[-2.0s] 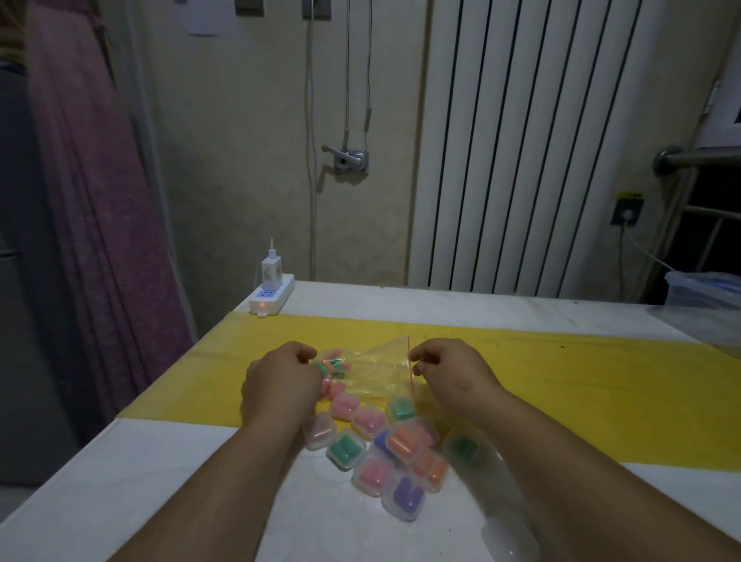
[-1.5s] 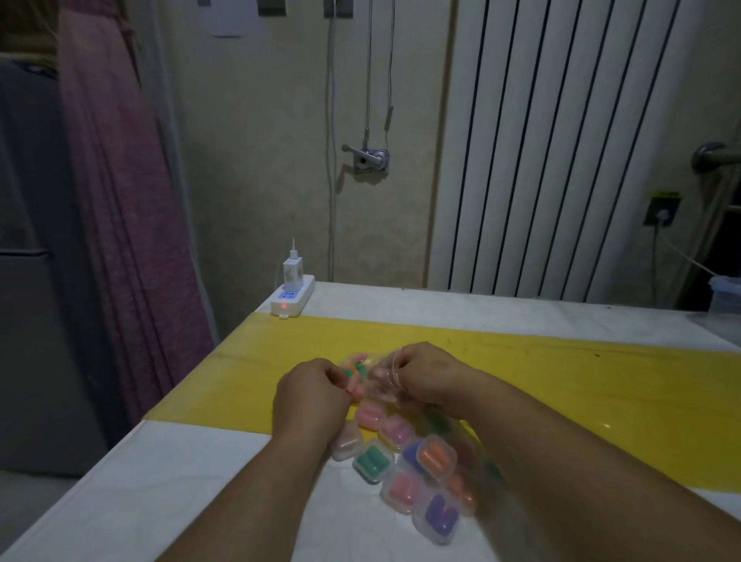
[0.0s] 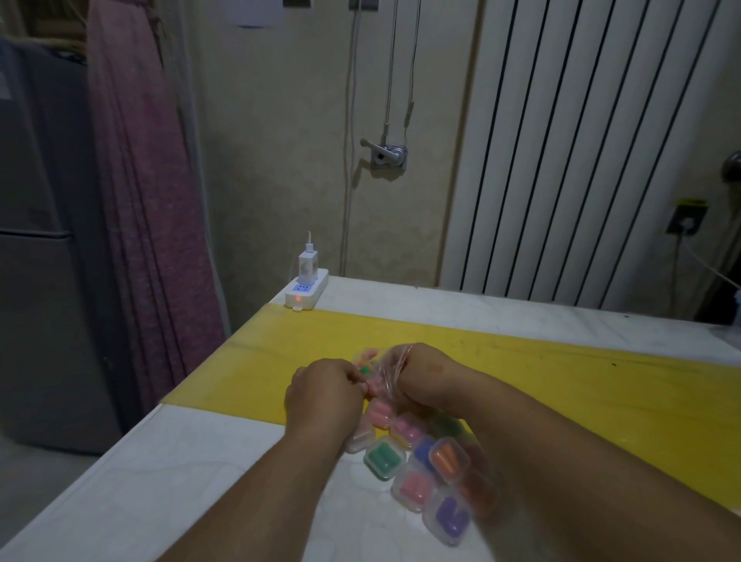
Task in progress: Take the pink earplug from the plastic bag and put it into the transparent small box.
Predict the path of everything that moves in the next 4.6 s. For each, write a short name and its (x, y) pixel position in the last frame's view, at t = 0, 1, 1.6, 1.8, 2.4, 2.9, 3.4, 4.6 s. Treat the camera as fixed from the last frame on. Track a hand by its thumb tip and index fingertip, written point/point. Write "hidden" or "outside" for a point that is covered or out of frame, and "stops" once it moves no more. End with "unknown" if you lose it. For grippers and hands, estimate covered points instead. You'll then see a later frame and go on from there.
clear zip plastic bag: (381, 373) (389, 369) (423, 385) stops
pair of pink earplugs: hidden (406, 370) (499, 392) (488, 388) (475, 388) (472, 393) (478, 399) (502, 387)
small transparent box: outside outside outside outside outside outside outside (526, 492)
left hand: (360, 377)/(362, 375) (361, 374)/(360, 379) (371, 350)/(361, 327) (440, 367)/(441, 360) (474, 389)/(466, 389) (456, 388)/(461, 375) (477, 393)/(469, 384) (535, 510)/(517, 473)
right hand: (392, 380)/(381, 381) (399, 368)/(397, 372) (492, 393)/(487, 385) (482, 391)/(484, 376) (477, 385)/(486, 388) (476, 406)/(482, 400) (482, 393)/(481, 378) (502, 378)/(509, 378)

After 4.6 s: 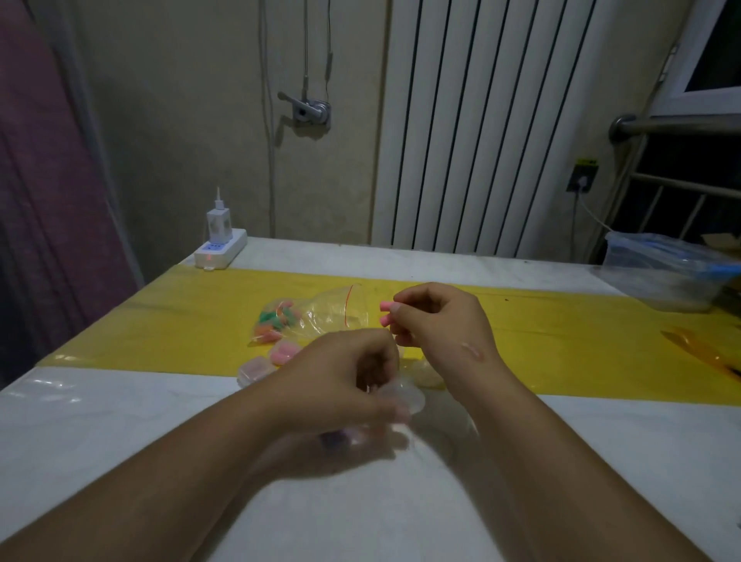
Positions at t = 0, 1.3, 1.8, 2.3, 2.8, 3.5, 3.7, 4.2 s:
pair of pink earplugs: (387, 313) hidden (363, 339) (359, 340) (365, 345) (370, 344) (368, 343) (361, 340)
small transparent box: (402, 397) (347, 319) (349, 319) (345, 321) (349, 320) (349, 323) (350, 320) (341, 318)
left hand: (404, 408)/(389, 380) (344, 329)/(354, 294) (349, 333)/(344, 310) (357, 328)/(346, 314) (359, 330)/(350, 312) (363, 338)/(352, 317) (360, 325)/(352, 312) (316, 305)/(343, 280)
right hand: (387, 305)/(393, 305) (361, 330)/(353, 321) (361, 318)/(355, 337) (357, 326)/(351, 339) (357, 330)/(348, 344) (358, 316)/(354, 343) (355, 321)/(351, 339) (360, 335)/(354, 336)

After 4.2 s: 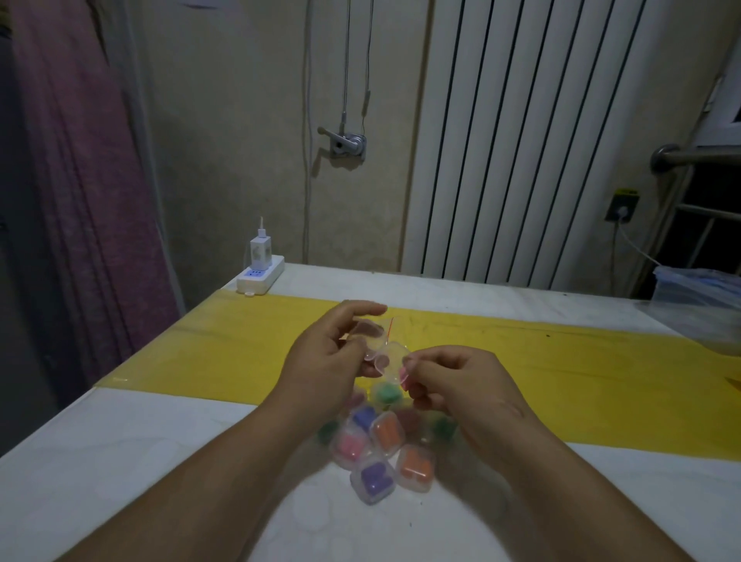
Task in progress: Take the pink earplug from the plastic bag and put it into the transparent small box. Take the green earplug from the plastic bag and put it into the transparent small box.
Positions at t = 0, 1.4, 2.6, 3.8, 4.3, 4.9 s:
clear zip plastic bag: (316, 342) (316, 342) (316, 342) (316, 342) (316, 342) (343, 346)
pair of pink earplugs: (405, 378) (398, 353) (407, 353) (396, 380) (379, 392) (379, 392)
small transparent box: (386, 355) (382, 357) (398, 348) (395, 380) (379, 392) (379, 392)
left hand: (360, 340)/(389, 316) (398, 372)/(396, 338) (361, 332)/(389, 333) (346, 338)/(358, 325) (327, 329)/(340, 320) (281, 337)/(295, 316)
right hand: (404, 372)/(398, 373) (403, 345)/(407, 351) (408, 351)/(422, 339) (394, 368)/(408, 365) (405, 365)/(400, 368) (401, 338)/(383, 338)

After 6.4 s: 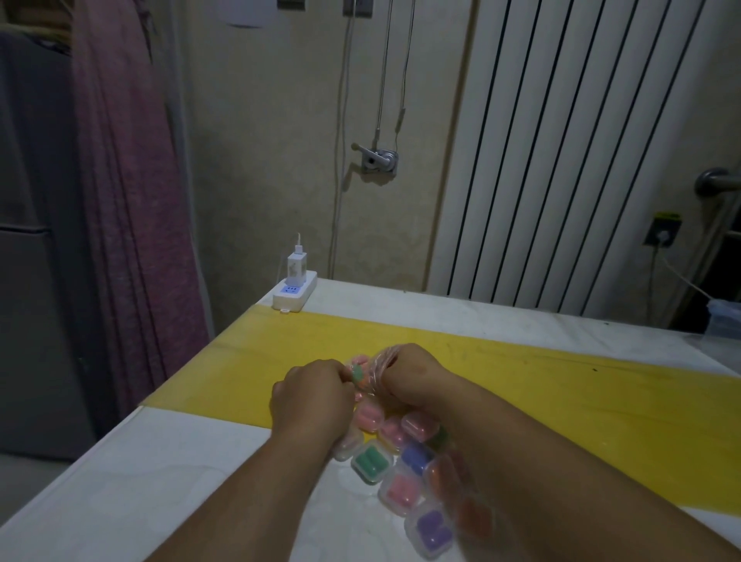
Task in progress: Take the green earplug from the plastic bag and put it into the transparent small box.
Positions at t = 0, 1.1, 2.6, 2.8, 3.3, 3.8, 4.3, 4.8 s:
clear zip plastic bag: (370, 373) (362, 371) (427, 385) stops
pair of green earplugs: hidden hidden (461, 415) (473, 409) (467, 402) (458, 398) (457, 394) (485, 389)
left hand: (345, 376)/(350, 370) (346, 376)/(346, 383) (460, 411)/(466, 408) (450, 406)/(454, 397) (449, 397)/(453, 395) (447, 392)/(453, 393) (444, 389)/(450, 388) (458, 395)/(466, 389)
right hand: (371, 378)/(368, 388) (363, 380)/(362, 372) (459, 415)/(468, 411) (478, 423)/(483, 402) (479, 404)/(472, 387) (465, 394)/(465, 396) (464, 393)/(465, 393) (491, 394)/(493, 387)

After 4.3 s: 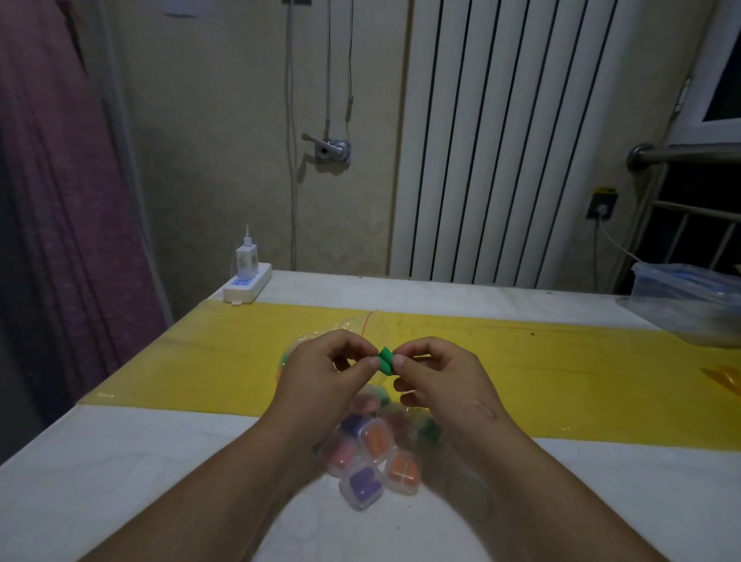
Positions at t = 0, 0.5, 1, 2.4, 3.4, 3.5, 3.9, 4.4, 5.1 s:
pair of green earplugs: (386, 360) (415, 355) (444, 350) (399, 383) (403, 374) (404, 374) (404, 377) (410, 356) (393, 379)
small transparent box: hidden (420, 388) (420, 388) (381, 354) (391, 359) (392, 360) (388, 363) (389, 359) (384, 357)
left hand: (375, 357)/(378, 355) (388, 361)/(396, 356) (419, 370)/(425, 349) (375, 370)/(376, 337) (376, 374)/(390, 337) (377, 374)/(387, 342) (390, 386)/(391, 346) (384, 360)/(390, 340) (390, 365)/(381, 348)
right hand: (392, 359)/(392, 358) (421, 359)/(421, 351) (450, 350)/(449, 341) (397, 347)/(388, 375) (405, 345)/(391, 362) (407, 344)/(393, 364) (410, 343)/(394, 370) (391, 360)/(395, 348) (388, 354)/(382, 369)

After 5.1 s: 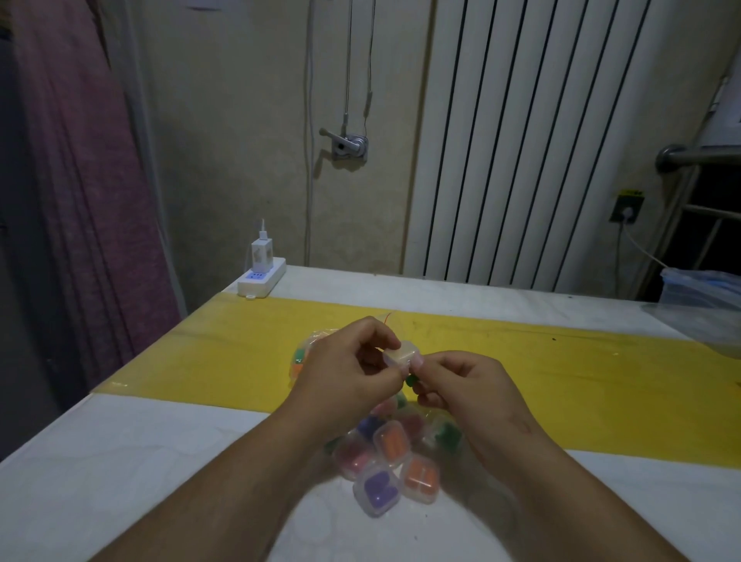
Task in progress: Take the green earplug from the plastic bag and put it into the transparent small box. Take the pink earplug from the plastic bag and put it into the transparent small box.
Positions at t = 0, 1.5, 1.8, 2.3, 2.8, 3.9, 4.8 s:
pair of green earplugs: (412, 380) (415, 381) (429, 363) (410, 358) (407, 363) (431, 351) (425, 427)
small transparent box: (403, 357) (396, 361) (395, 364) (391, 360) (390, 358) (433, 351) (425, 427)
left hand: (410, 365)/(400, 348) (364, 341)/(395, 333) (393, 378)/(402, 346) (409, 376)/(404, 344) (406, 376)/(402, 341) (379, 338)/(386, 316) (282, 332)/(301, 318)
right hand: (408, 354)/(401, 370) (414, 365)/(409, 368) (433, 353)/(426, 351) (414, 356)/(419, 352) (413, 350)/(412, 347) (432, 344)/(431, 343) (414, 348)/(395, 346)

